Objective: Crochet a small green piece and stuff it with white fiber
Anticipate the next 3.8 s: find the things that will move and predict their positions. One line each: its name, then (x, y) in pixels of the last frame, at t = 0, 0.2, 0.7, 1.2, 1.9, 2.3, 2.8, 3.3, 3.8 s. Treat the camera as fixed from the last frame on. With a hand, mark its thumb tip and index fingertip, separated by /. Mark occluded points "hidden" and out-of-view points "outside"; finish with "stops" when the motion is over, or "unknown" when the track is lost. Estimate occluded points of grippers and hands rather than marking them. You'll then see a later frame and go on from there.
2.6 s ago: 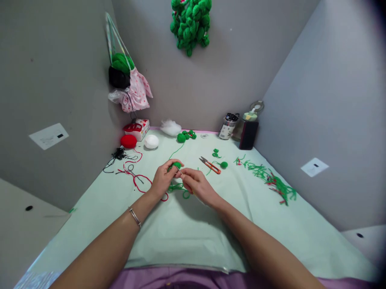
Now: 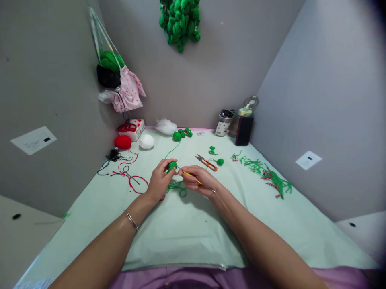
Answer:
small green crocheted piece: (172, 167) (171, 167) (170, 164) (166, 158) (177, 165) (173, 164) (172, 167) (176, 167) (173, 170)
yellow-handled crochet hook: (192, 177) (187, 176) (188, 181) (194, 161) hidden hidden (194, 163) stops
left hand: (178, 165)/(177, 162) (178, 165)/(178, 163) (172, 161)/(173, 158) (164, 154)/(166, 152) (177, 163)/(178, 160) (177, 163)/(177, 160) (176, 164)/(177, 160) (177, 165)/(179, 162) (177, 164)/(178, 160)
right hand: (181, 170)/(180, 176) (179, 171)/(179, 177) (174, 174)/(173, 185) (190, 163)/(187, 156) (179, 163)/(180, 163) (179, 163)/(182, 168) (176, 175)/(178, 180) (179, 169)/(180, 175) (177, 175)/(178, 182)

